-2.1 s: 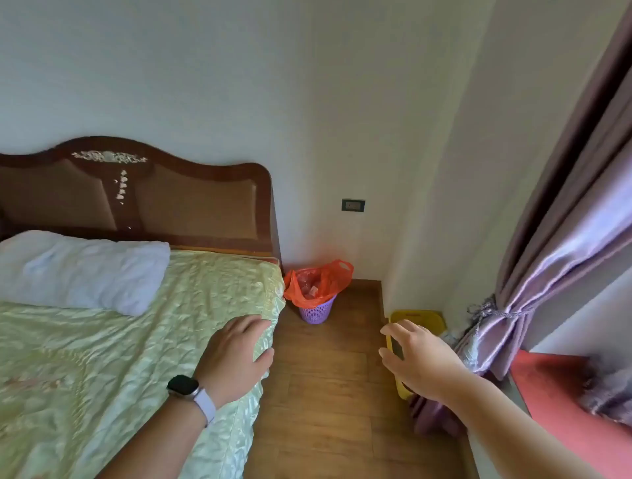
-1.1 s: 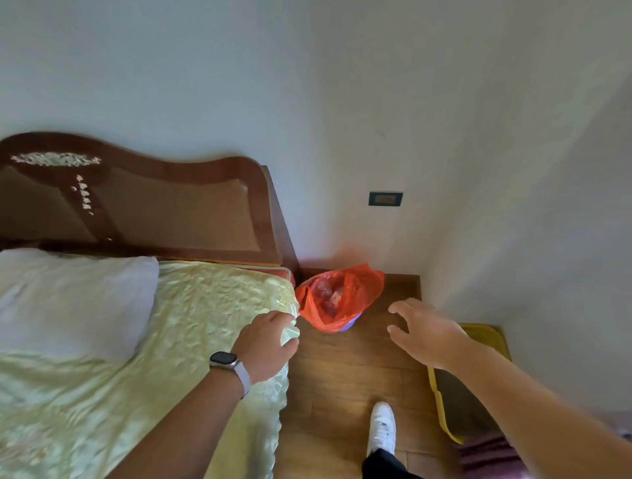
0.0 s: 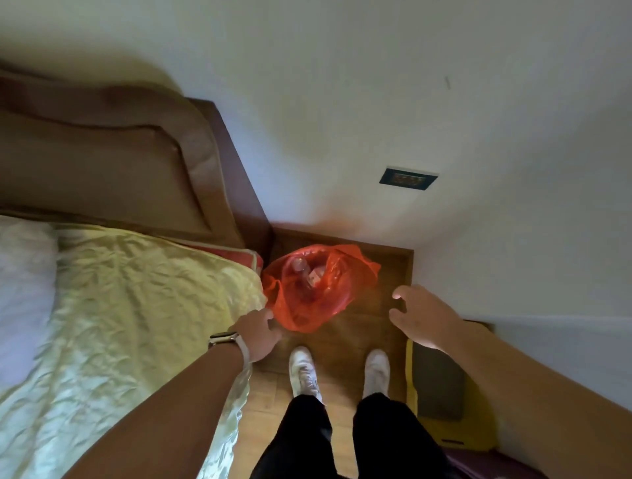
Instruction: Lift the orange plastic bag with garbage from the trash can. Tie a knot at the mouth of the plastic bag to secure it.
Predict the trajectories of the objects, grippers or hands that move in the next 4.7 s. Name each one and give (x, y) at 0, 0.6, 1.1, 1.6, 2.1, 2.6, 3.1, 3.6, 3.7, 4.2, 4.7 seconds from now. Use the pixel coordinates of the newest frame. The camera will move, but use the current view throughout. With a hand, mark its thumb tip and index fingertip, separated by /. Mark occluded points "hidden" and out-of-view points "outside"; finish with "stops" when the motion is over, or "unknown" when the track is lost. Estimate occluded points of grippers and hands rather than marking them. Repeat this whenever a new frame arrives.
orange plastic garbage bag: (317, 284) (321, 282) (319, 284) (323, 260) (327, 265) (315, 259) (312, 246) (334, 236) (337, 236) (362, 242) (394, 248)
left hand: (278, 329)/(270, 325) (299, 294)/(278, 290) (300, 288)/(300, 288) (325, 275)/(328, 275) (288, 256)/(292, 251) (277, 247)/(282, 240) (274, 215)/(264, 213) (291, 71)/(256, 85) (321, 2)/(278, 3) unknown
right hand: (390, 307)/(391, 292) (366, 268)/(370, 259) (357, 264)/(359, 269) (332, 266)/(334, 272) (346, 235)/(343, 240) (338, 230)/(339, 240) (341, 189)/(343, 204) (427, 81)/(430, 100) (449, 20)/(448, 47) outside unknown

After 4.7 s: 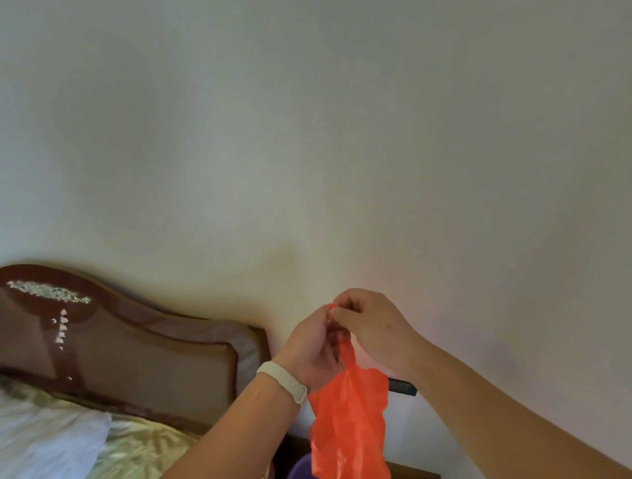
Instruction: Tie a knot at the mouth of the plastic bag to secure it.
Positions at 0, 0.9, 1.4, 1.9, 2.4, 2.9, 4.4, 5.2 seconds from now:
orange plastic garbage bag: (349, 420) (323, 404) (334, 403) (315, 403) (304, 376) (309, 386) (315, 399) (330, 394)
left hand: (344, 311)/(350, 319) (327, 294)/(317, 304) (331, 295)/(318, 320) (302, 282)/(297, 303) (293, 266)/(294, 289) (286, 262)/(291, 279) (265, 283)/(271, 289) (245, 324)/(232, 329)
right hand: (334, 312)/(330, 317) (317, 360)/(322, 377) (313, 261)/(306, 270) (301, 310)/(294, 319) (307, 287)/(294, 310) (314, 300)/(306, 301) (352, 276)/(350, 277) (426, 322)/(441, 325)

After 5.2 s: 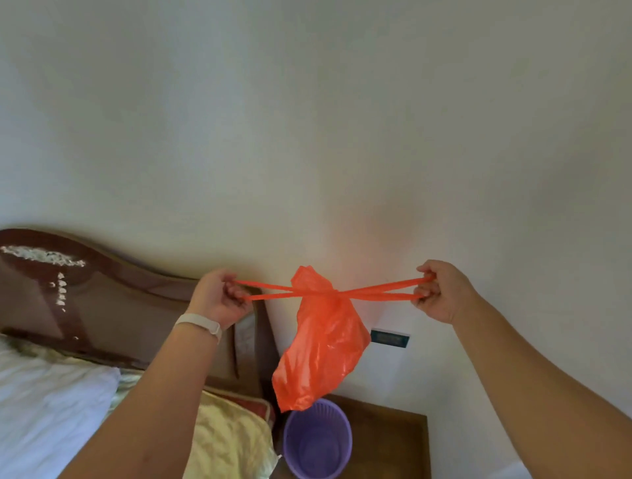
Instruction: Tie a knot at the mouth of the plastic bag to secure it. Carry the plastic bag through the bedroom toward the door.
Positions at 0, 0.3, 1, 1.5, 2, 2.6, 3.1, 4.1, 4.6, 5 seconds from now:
orange plastic garbage bag: (321, 344) (323, 363) (319, 385) (305, 395) (293, 379) (258, 372) outside hidden hidden hidden
left hand: (237, 281)/(224, 285) (218, 303)/(207, 307) (314, 270)/(318, 278) (319, 269)/(315, 289) (283, 216)/(283, 229) (164, 221)/(174, 242) unknown
right hand: (417, 276)/(431, 278) (445, 294)/(458, 299) (343, 296)/(339, 294) (320, 275)/(319, 274) (314, 367)/(319, 324) (268, 345)/(264, 348) outside unknown

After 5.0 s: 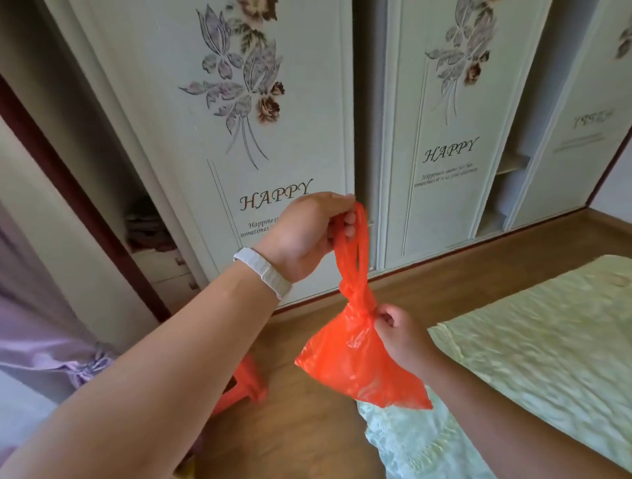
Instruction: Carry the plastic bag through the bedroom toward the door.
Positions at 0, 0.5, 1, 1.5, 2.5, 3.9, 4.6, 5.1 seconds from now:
orange plastic garbage bag: (357, 356) (287, 265) (291, 221) (327, 182) (407, 137) (567, 117) (630, 109) outside
left hand: (353, 201)/(353, 213) (296, 153)/(292, 160) (317, 143)/(314, 149) (332, 115)/(330, 120) (446, 76)/(441, 78) (630, 60)/(622, 64) outside outside
right hand: (372, 316)/(368, 322) (321, 246)/(316, 250) (302, 216)/(308, 211) (336, 181)/(336, 185) (430, 143)/(430, 141) (588, 123)/(589, 128) outside outside

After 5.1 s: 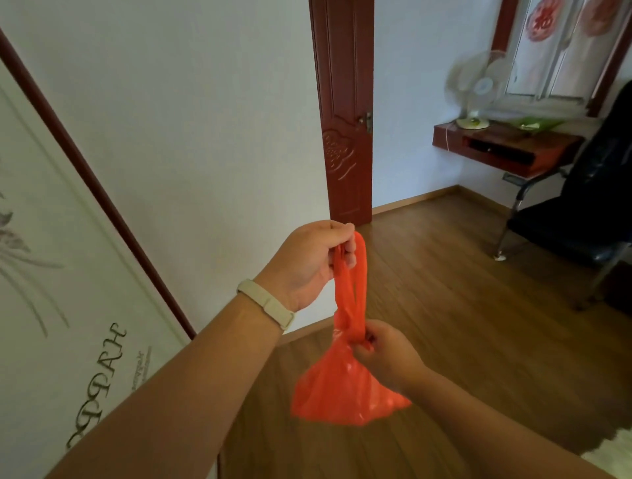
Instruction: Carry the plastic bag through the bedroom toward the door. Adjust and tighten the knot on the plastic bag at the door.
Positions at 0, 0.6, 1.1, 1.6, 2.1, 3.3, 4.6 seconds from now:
orange plastic garbage bag: (345, 385) (343, 244) (381, 205) (426, 174) (425, 165) (366, 182) (345, 246)
left hand: (352, 228)/(356, 245) (353, 142)/(351, 148) (394, 133)/(392, 137) (424, 119)/(425, 119) (411, 121)/(413, 119) (360, 164)/(361, 163) (342, 231)/(341, 231)
right hand: (352, 345)/(346, 346) (362, 234)/(361, 233) (394, 205)/(392, 204) (428, 177)/(425, 180) (427, 168)/(427, 171) (369, 195)/(365, 196) (350, 258)/(351, 260)

